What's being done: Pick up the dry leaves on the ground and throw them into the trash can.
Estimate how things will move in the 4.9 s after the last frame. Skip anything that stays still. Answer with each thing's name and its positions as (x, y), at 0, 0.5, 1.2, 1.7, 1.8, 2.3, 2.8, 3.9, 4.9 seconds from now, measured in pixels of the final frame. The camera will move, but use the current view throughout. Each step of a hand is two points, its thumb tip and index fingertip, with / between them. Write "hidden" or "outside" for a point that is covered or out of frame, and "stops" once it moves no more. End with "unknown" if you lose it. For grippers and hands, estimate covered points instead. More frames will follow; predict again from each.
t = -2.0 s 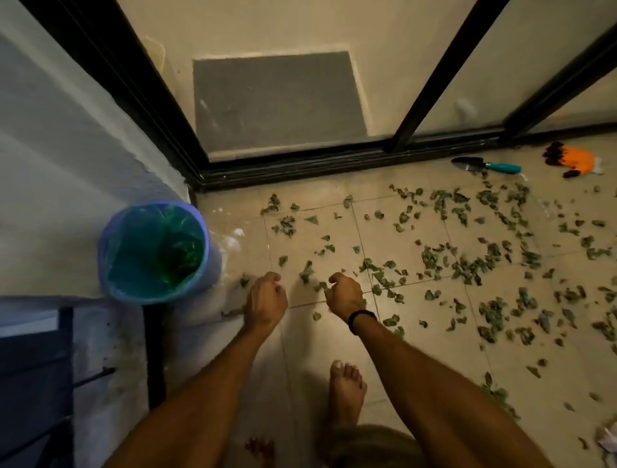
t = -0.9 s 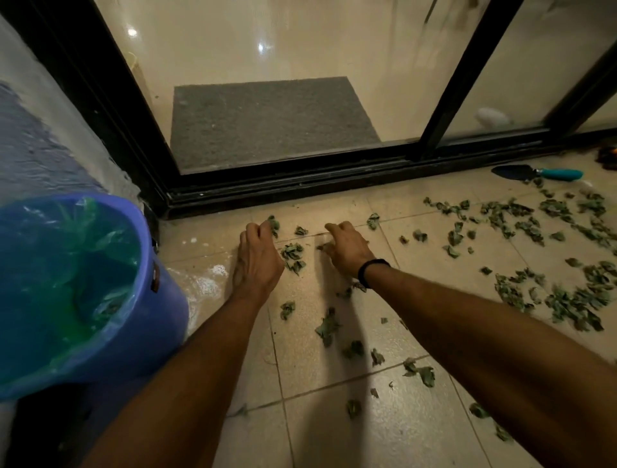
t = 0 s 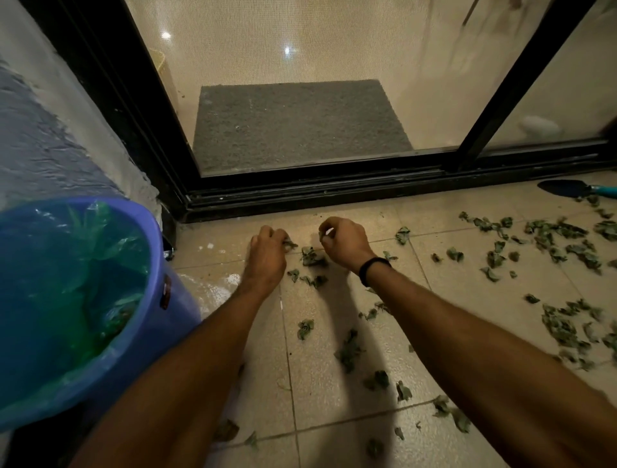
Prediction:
crumpled green leaf: (288, 244) (276, 268) (299, 281) (170, 234) (76, 266) hidden hidden hidden hidden
small bunch of dry leaves: (312, 258) (325, 246) (311, 272) (174, 218) hidden hidden hidden hidden hidden
yellow-brown dry leaf: (226, 430) (226, 430) (226, 430) (226, 430) (226, 430) (226, 430) (226, 430) (239, 375) hidden
left hand: (284, 246)/(286, 239) (274, 283)/(278, 261) (293, 278)/(298, 269) (142, 238)/(153, 222) (58, 262)/(68, 248) (25, 291)/(20, 276) (239, 347)/(229, 372) (238, 386)/(244, 381) (243, 388)/(251, 382)
right hand: (327, 236)/(323, 232) (324, 251)/(323, 249) (310, 277)/(310, 275) (169, 205)/(165, 203) (63, 224)/(65, 217) (58, 236)/(44, 232) (228, 242)/(226, 246) (322, 332)/(319, 333) (339, 329)/(353, 321)

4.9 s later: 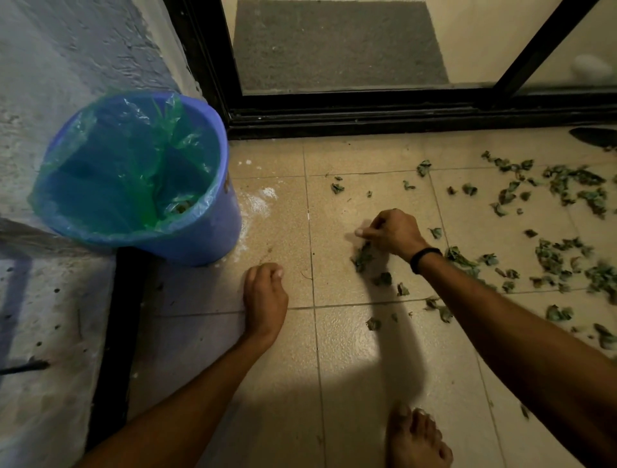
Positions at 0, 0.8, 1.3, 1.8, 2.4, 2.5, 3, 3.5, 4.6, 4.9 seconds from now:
clump of dry green leaves: (362, 258) (391, 212) (367, 185) (350, 148) hidden hidden hidden hidden hidden hidden
curled dry green leaf: (423, 168) (423, 168) (423, 168) (423, 168) (423, 168) (423, 168) (423, 168) (423, 168) (408, 187) (400, 190)
left hand: (276, 271)/(282, 268) (343, 188)/(331, 173) (329, 202)/(332, 205) (285, 92)/(287, 103) (98, 156)/(102, 137) (60, 132)/(70, 114) (282, 134)/(282, 133) (305, 207)/(308, 199) (349, 202)/(349, 194) (348, 212)/(350, 208)
right hand: (356, 237)/(368, 233) (372, 223)/(389, 211) (367, 184)/(373, 185) (336, 143)/(332, 152) (110, 147)/(139, 154) (117, 120)/(127, 130) (307, 143)/(306, 152) (333, 188)/(328, 186) (408, 184)/(408, 182) (402, 192)/(397, 192)

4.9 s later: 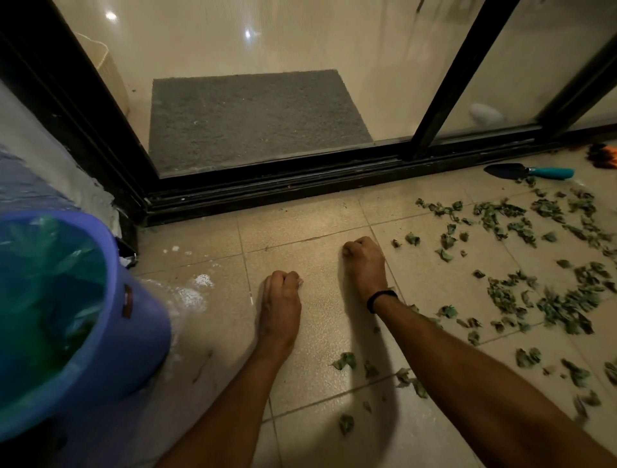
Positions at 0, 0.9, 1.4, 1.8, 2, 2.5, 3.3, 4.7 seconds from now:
round crumpled leaf: (346, 423) (346, 423) (346, 423) (346, 423) (346, 423) (346, 423) (369, 415) hidden
left hand: (296, 288)/(298, 282) outside (308, 274)/(302, 271) (351, 379)/(353, 355) (333, 380)/(346, 374) (343, 409)/(348, 401) (369, 413)/(375, 398) outside
right hand: (350, 254)/(344, 254) outside/(5, 243) (350, 241)/(350, 242) (421, 373)/(422, 377) (410, 376)/(419, 366) (382, 357)/(377, 351) (387, 386)/(382, 379) (101, 263)/(97, 260)

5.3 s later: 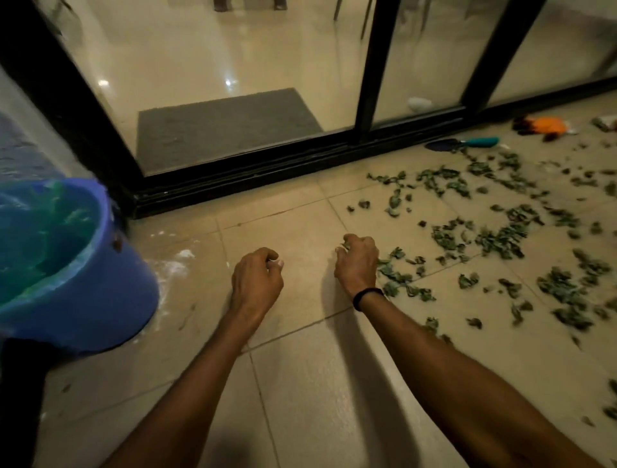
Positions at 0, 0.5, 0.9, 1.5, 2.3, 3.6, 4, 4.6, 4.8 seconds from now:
bunch of dry green leaves: (372, 251) (371, 243) (388, 249) (384, 260) (378, 276) (48, 267) hidden hidden hidden
left hand: (281, 259)/(278, 254) (354, 250)/(349, 234) (340, 253)/(346, 251) (359, 245)/(360, 249) (363, 274)/(369, 268) outside (209, 168)/(211, 166) (331, 282)/(336, 278) (339, 278)/(338, 281)
right hand: (345, 249)/(349, 240) (375, 236)/(376, 243) (383, 251)/(390, 245) (409, 235)/(405, 236) (382, 274)/(383, 270) (28, 207)/(29, 199) (259, 209)/(256, 210) (348, 271)/(358, 270) (360, 267)/(353, 272)

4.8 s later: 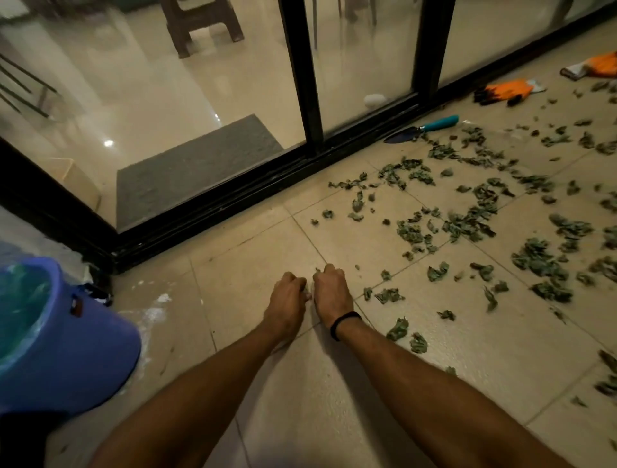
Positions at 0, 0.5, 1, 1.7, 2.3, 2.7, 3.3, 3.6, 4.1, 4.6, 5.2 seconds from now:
small clump of dry leaves: (314, 281) (391, 285) (396, 272) (378, 266) (364, 262) (240, 237) hidden hidden hidden hidden hidden
crumpled green leaf: (397, 330) (397, 330) (397, 330) (397, 330) (397, 330) (397, 330) (397, 330) (397, 330) (399, 328) (401, 327) (422, 332)
crumpled green leaf: (418, 343) (418, 343) (418, 343) (418, 343) (418, 343) (418, 343) (418, 343) (418, 343) (418, 343) (418, 343) (455, 365)
left hand: (305, 294)/(305, 297) (347, 288)/(352, 289) (366, 294)/(371, 296) (371, 275)/(364, 253) (327, 286)/(338, 280) (208, 220)/(212, 215) outside outside (282, 254)/(289, 243) (401, 334)/(400, 307) (402, 327)/(406, 322)
right hand: (323, 280)/(319, 285) (393, 291)/(391, 281) (400, 279)/(397, 272) (391, 261)/(387, 260) (366, 265)/(367, 269) (244, 243)/(247, 243) outside (0, 263)/outside (310, 259)/(307, 267) (421, 337)/(432, 332) (457, 366)/(459, 356)

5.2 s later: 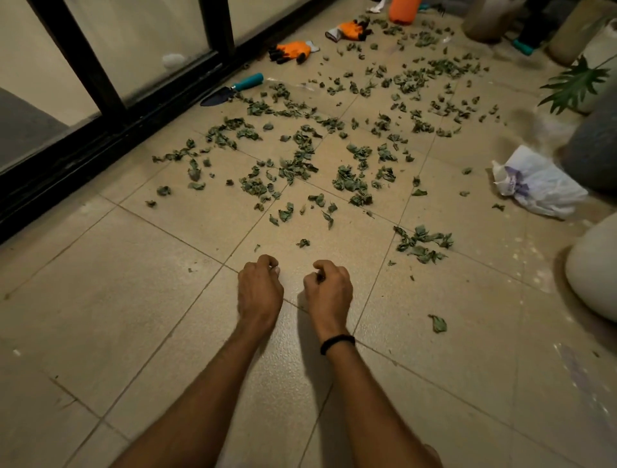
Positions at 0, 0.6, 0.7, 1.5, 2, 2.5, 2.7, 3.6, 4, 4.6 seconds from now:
crumpled green leaf: (289, 264) (307, 261) (314, 271) hidden hidden hidden hidden hidden hidden hidden
crumpled green leaf: (319, 276) (339, 288) (384, 297) hidden hidden hidden hidden hidden hidden hidden
cluster of dry green leaves: (422, 243) (422, 243) (422, 243) (422, 243) (422, 243) (422, 243) (422, 243) (435, 239) (423, 232) (435, 266)
left hand: (272, 267)/(274, 262) (302, 254)/(311, 255) (310, 258)/(317, 258) (311, 241)/(306, 243) (355, 238)/(364, 241) (402, 236)/(395, 234) (389, 232)/(386, 242) (419, 249)/(406, 245) (399, 249)/(385, 264) (378, 229)/(374, 255)
right hand: (319, 275)/(319, 267) (344, 286)/(339, 286) (380, 292)/(377, 285) (423, 278)/(425, 271) (428, 258)/(435, 255) (429, 251)/(430, 248) (421, 248)/(423, 254) (454, 236)/(459, 237) (426, 227)/(430, 231) (428, 254)/(434, 262)

